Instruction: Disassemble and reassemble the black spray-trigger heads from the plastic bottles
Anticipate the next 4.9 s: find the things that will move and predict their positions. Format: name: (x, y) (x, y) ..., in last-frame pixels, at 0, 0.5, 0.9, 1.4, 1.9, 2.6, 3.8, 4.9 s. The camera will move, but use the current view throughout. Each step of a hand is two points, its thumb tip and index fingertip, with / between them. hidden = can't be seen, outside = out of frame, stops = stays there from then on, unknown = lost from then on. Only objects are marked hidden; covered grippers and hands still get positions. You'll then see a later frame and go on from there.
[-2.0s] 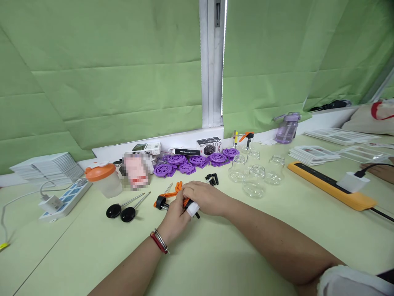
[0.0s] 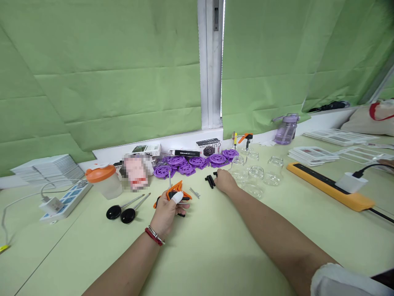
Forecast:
small black plastic plunger: (215, 174) (193, 192) (191, 196) (191, 196) (191, 196) (183, 201) hidden hidden
left hand: (182, 192)/(180, 190) (178, 189)/(177, 188) (179, 190)/(178, 189) (186, 199)/(177, 190) (186, 199)/(176, 190) (178, 198)/(166, 192) (194, 219)/(179, 179) (191, 212)/(180, 185)
right hand: (218, 179)/(217, 176) (197, 196)/(191, 195) (194, 199)/(190, 200) (193, 199)/(193, 201) (193, 199)/(192, 202) (184, 204)/(176, 200) (181, 204)/(182, 209) (181, 203)/(181, 210)

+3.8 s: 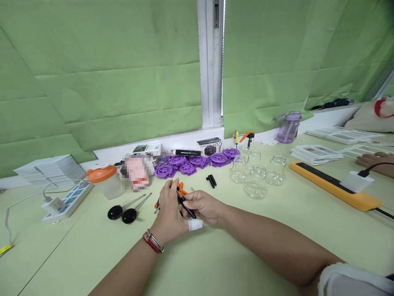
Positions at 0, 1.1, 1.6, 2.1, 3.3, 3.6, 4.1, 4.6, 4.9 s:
black spray head with orange trigger: (179, 198) (179, 197) (180, 200) (182, 202) (190, 218) (190, 224) (190, 226) stops
thin metal spring: (197, 192) (197, 192) (197, 192) (197, 192) (197, 193) (194, 191) (193, 210) (192, 211) hidden
left hand: (195, 219)/(180, 179) (193, 212)/(181, 185) (198, 218)/(183, 187) (200, 220)/(186, 191) (197, 226)/(194, 207) (192, 214)/(194, 210) (192, 212)/(194, 211) stops
right hand: (182, 204)/(183, 209) (182, 203)/(182, 210) (195, 182)/(194, 184) (202, 198)/(200, 197) (206, 198)/(204, 198) (197, 195)/(195, 193) (195, 221)/(190, 215) (195, 226)/(189, 217) (196, 227)/(190, 218)

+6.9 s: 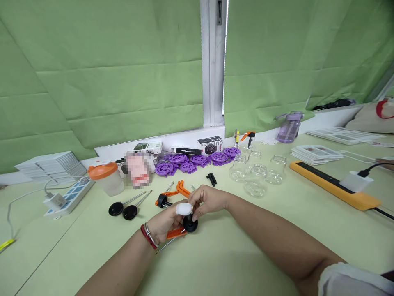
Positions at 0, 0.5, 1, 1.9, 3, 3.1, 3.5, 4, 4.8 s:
left hand: (191, 209)/(193, 210) (191, 208)/(194, 210) (190, 207)/(192, 211) (190, 205)/(193, 211) (189, 204)/(192, 213) (189, 203)/(193, 213) (190, 204)/(193, 212) (189, 202)/(194, 210) (187, 199)/(193, 208)

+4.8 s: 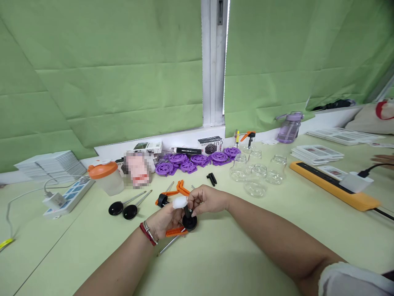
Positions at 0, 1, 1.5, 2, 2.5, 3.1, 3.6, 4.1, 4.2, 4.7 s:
black spray head with orange trigger: (190, 221) (187, 210) (177, 184) (156, 186) (144, 199) (153, 208) (149, 205) stops
black spray head with metal tube: (130, 211) (130, 211) (130, 211) (130, 211) (130, 211) (130, 211) (127, 209) (124, 208) (123, 207) (160, 200)
orange trigger lever: (185, 188) (185, 188) (185, 188) (185, 188) (185, 188) (185, 188) (185, 188) (185, 188) (184, 189) (189, 176)
left hand: (188, 199)/(193, 208) (178, 188)/(191, 195) (196, 214)/(179, 182) (162, 185)/(160, 176) (148, 194)/(150, 190) (152, 201)/(154, 198) (136, 201)/(136, 201) (134, 205)/(138, 201) (134, 197)/(138, 195) (171, 192)/(174, 188)
right hand: (193, 219)/(191, 210) (191, 202)/(191, 197) (182, 203)/(191, 209) (186, 197)/(191, 203) (198, 189)/(200, 193) (197, 192)/(194, 195) (193, 193)/(192, 196) (194, 194)/(192, 196) (194, 192)/(192, 196) (198, 180)/(198, 182)

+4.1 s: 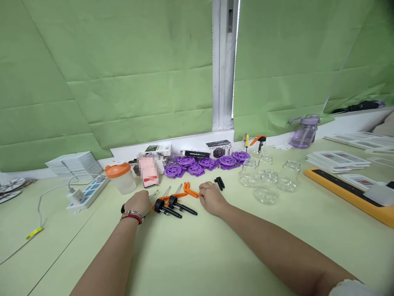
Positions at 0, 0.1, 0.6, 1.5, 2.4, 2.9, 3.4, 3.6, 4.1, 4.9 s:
black spray head with metal tube: (138, 206) (137, 205) (172, 200) (176, 202) (184, 205) (190, 209) (193, 200) (194, 199) (197, 204) (201, 209)
orange trigger lever: (193, 192) (193, 191) (198, 179) (199, 188) (199, 198) (206, 210) (206, 199) (206, 198) (208, 203) (205, 204)
left hand: (145, 204)/(148, 201) (145, 197)/(148, 195) (179, 193)/(183, 190) (186, 198)/(186, 196) (193, 202)/(194, 193) (202, 210)/(202, 202) (204, 210)/(195, 192) (205, 210)/(199, 199) (209, 217)/(203, 203) (213, 224)/(209, 209)
right hand: (201, 196)/(200, 199) (202, 195)/(200, 198) (206, 183)/(206, 185) (216, 198)/(216, 199) (211, 203)/(208, 196) (208, 208)/(203, 213) (213, 198)/(209, 201) (213, 198)/(210, 200) (211, 208)/(208, 206) (211, 213)/(207, 208)

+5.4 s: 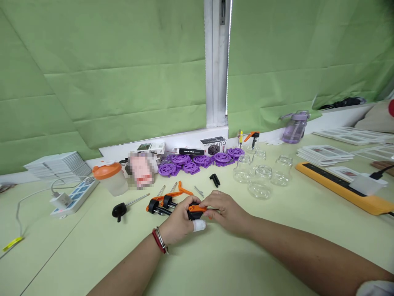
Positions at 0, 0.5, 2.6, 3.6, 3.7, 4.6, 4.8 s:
orange trigger lever: (198, 209) (195, 215) (201, 216) (201, 216) (201, 216) (199, 207) (200, 205)
left hand: (208, 225)/(203, 208) (194, 202)/(204, 205) (197, 207)/(200, 211) (198, 207)/(201, 212) (198, 208)/(200, 212) (192, 197)/(198, 201) (191, 195)/(197, 201)
right hand: (205, 212)/(199, 210) (205, 218)/(196, 217) (200, 188)/(199, 184) (194, 186)/(196, 183) (194, 187)/(195, 183) (197, 178)/(198, 177) (195, 183)/(197, 182)

